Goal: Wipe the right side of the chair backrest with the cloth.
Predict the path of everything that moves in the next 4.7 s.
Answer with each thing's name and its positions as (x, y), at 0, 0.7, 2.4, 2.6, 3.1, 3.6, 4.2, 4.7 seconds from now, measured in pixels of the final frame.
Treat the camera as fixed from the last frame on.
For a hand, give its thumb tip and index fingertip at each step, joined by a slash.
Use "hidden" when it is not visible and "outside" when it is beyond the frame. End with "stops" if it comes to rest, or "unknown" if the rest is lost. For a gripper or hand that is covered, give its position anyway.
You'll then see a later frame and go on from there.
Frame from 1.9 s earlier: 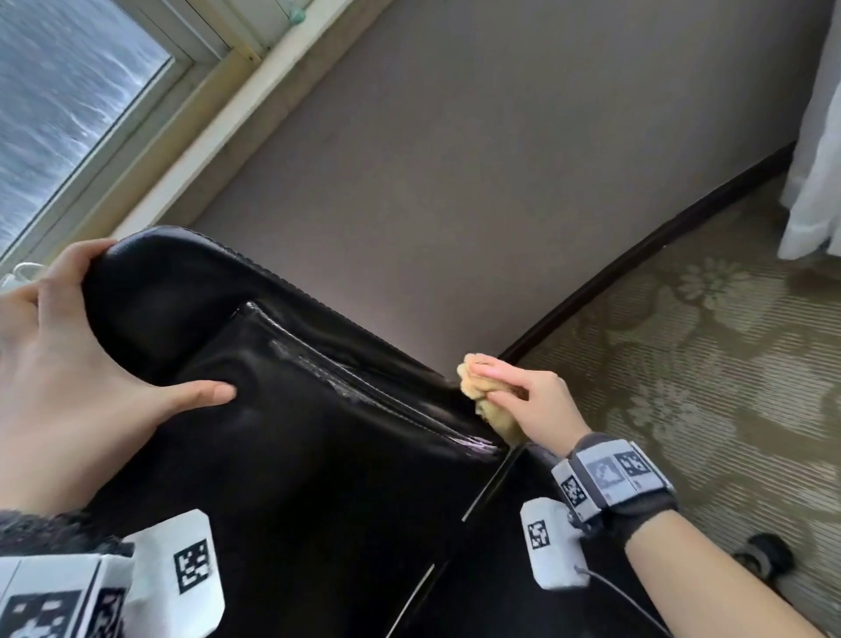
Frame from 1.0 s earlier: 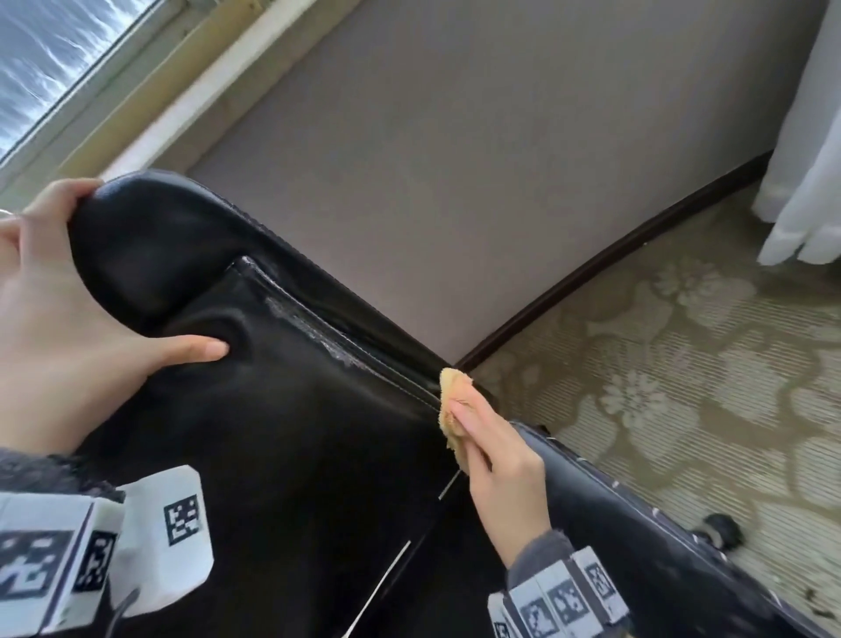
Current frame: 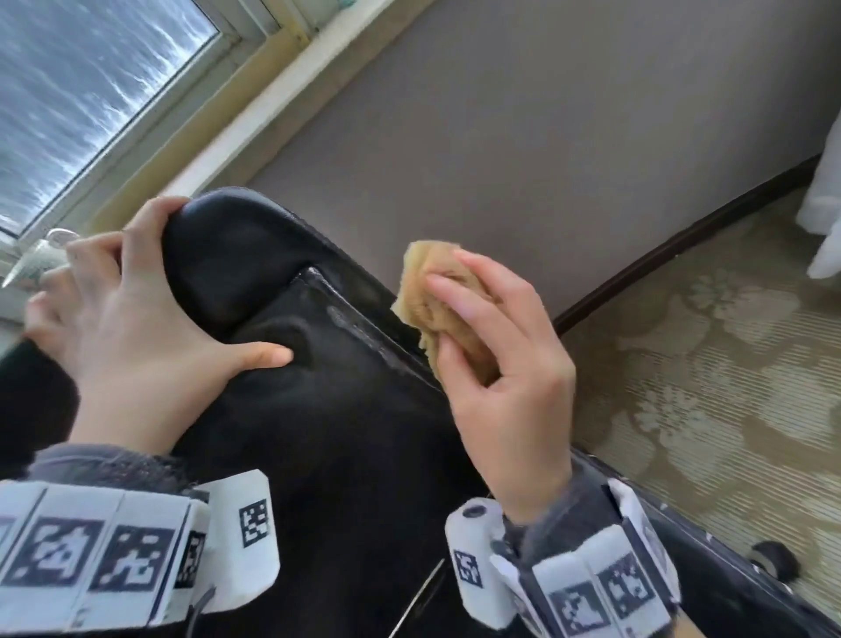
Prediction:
tan cleaning cloth: hidden (375, 318) hidden hidden hidden hidden (510, 412) (656, 469)

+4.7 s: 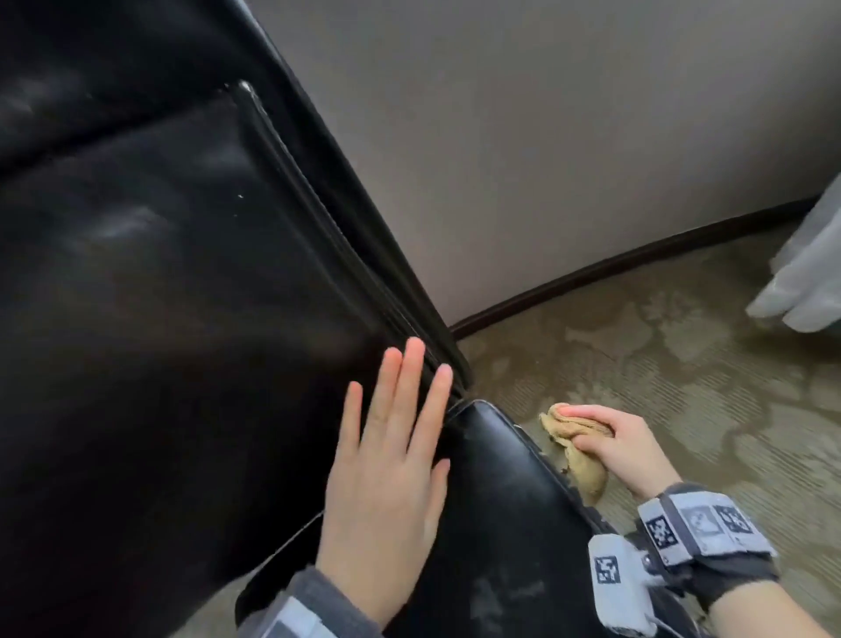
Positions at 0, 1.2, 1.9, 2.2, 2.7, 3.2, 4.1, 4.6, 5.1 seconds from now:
tan cleaning cloth: (577, 446) (537, 404) (599, 463) (569, 469) (620, 473) (547, 460) (627, 549) (652, 563) (676, 568)
left hand: (443, 461)/(439, 368) (531, 494)/(482, 418) (566, 490)/(498, 409) (578, 510)/(510, 415) (573, 510)/(510, 442) (574, 532)/(503, 445) (576, 531)/(503, 446) (625, 582)/(546, 467) (631, 583)/(542, 469)
right hand: (579, 445)/(554, 416) (547, 400)/(515, 380) (602, 462)/(571, 430) (581, 476)/(544, 451) (645, 482)/(604, 461) (561, 477)/(532, 466) (644, 581)/(614, 571) (661, 588)/(629, 551) (681, 585)/(652, 547)

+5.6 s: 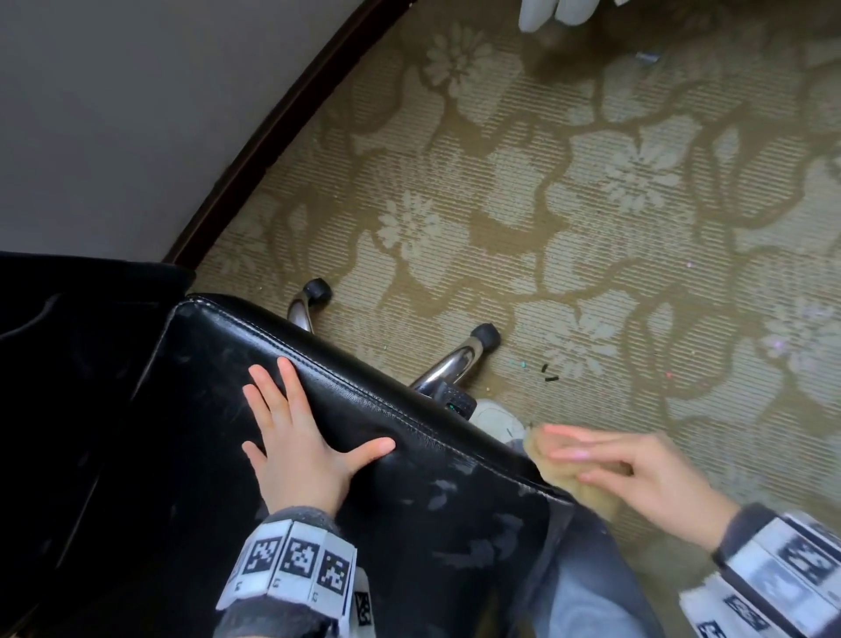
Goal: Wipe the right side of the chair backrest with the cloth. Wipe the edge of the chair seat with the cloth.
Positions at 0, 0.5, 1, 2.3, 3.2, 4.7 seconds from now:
tan cleaning cloth: (569, 467) (567, 485) (415, 393) (141, 326) (127, 402) outside
left hand: (398, 441)/(281, 358) (397, 441)/(279, 358) (395, 435)/(271, 357) (193, 574)/(72, 567) (189, 604)/(61, 629) outside
right hand: (570, 477)/(540, 454) (566, 510)/(549, 475) (419, 401)/(388, 378) (171, 348)/(137, 333) (145, 413)/(118, 394) outside

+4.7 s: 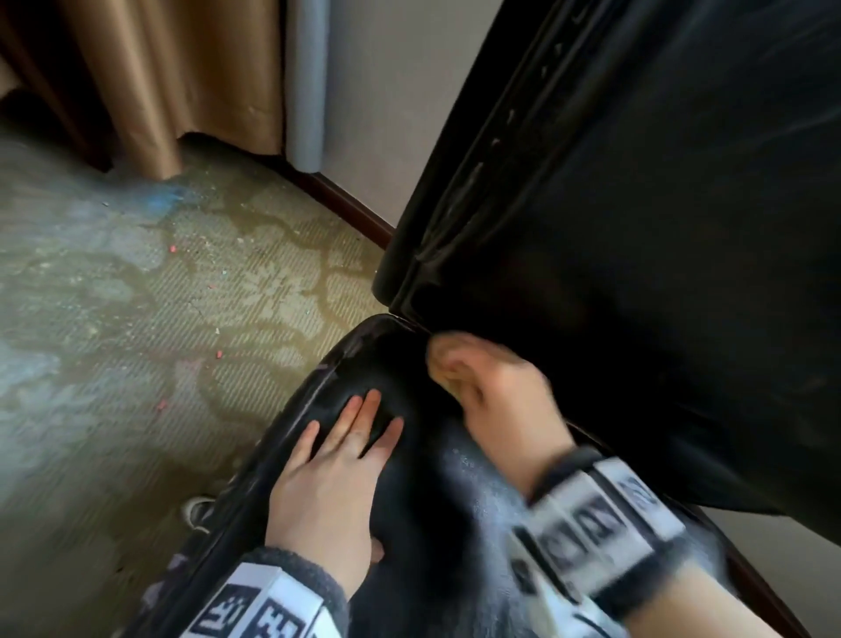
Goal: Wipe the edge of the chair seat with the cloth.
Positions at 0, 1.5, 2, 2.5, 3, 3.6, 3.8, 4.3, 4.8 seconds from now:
tan cleaning cloth: (449, 372) (476, 342) (582, 407) (545, 378) (673, 488) (695, 511) (748, 557) (730, 539) (551, 501)
left hand: (393, 523)/(410, 394) (392, 517)/(413, 390) (397, 526)/(417, 394) (526, 541)/(526, 397) (506, 552)/(518, 416) (506, 554)/(518, 414) (505, 552)/(515, 413) (506, 550)/(516, 412) (496, 465)/(529, 399)
right hand: (469, 387)/(439, 372) (464, 403)/(477, 391) (570, 457)/(572, 431) (535, 425)/(522, 376) (672, 540)/(648, 501) (701, 558)/(664, 513) (756, 615)/(722, 579) (741, 595)/(700, 558) (552, 489)/(541, 479)

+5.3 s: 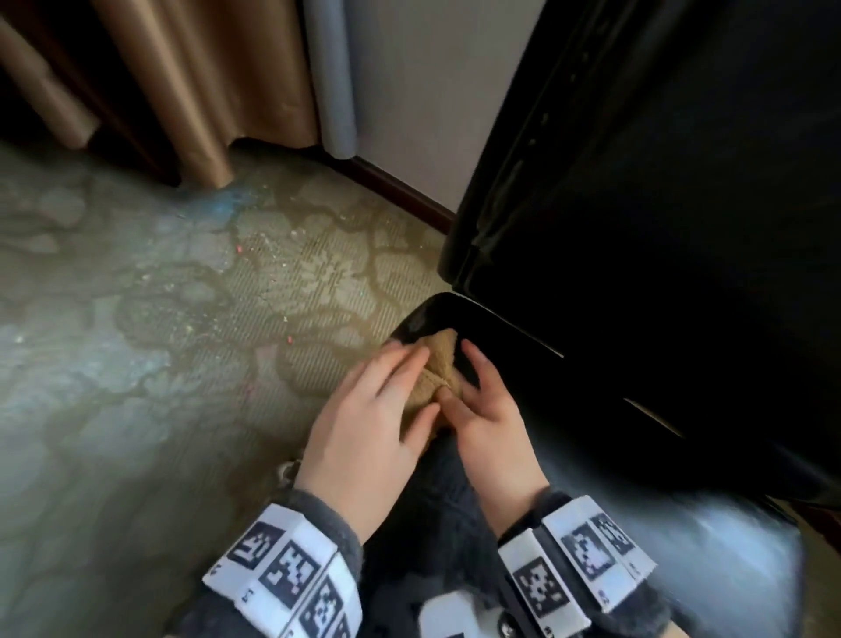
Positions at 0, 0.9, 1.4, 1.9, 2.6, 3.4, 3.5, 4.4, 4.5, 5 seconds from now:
tan cleaning cloth: (432, 372) (409, 312) (329, 301) (322, 424) (288, 470) (219, 589) (196, 637) outside outside (294, 443)
left hand: (437, 399)/(428, 355) (400, 331)/(425, 297) (323, 307)/(356, 264) (291, 471)/(337, 425) (253, 519)/(302, 464) outside/(227, 577) outside outside outside (277, 495)/(307, 433)
right hand: (439, 394)/(453, 342) (432, 362)/(443, 305) (428, 360)/(433, 306) (427, 361)/(432, 308) (351, 423)/(371, 352) (303, 497)/(333, 416) (299, 507)/(329, 426) (342, 512)/(355, 402) (351, 516)/(375, 391) (346, 527)/(362, 399)

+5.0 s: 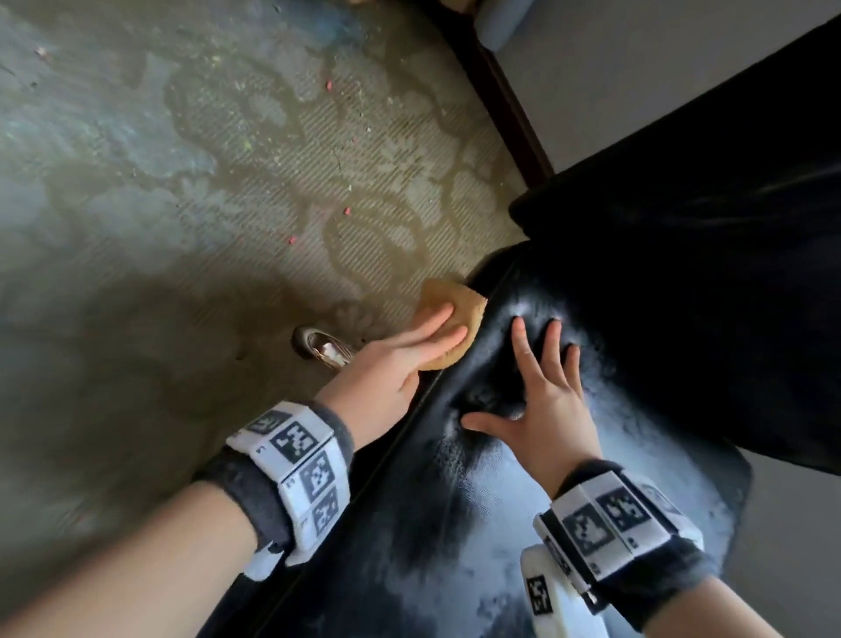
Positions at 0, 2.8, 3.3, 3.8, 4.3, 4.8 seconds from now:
tan cleaning cloth: (447, 322) hidden (632, 562) (676, 615) outside outside
right hand: (461, 416)/(522, 311) (472, 536)/(533, 451) (644, 556)/(624, 496) outside/(683, 592) outside outside

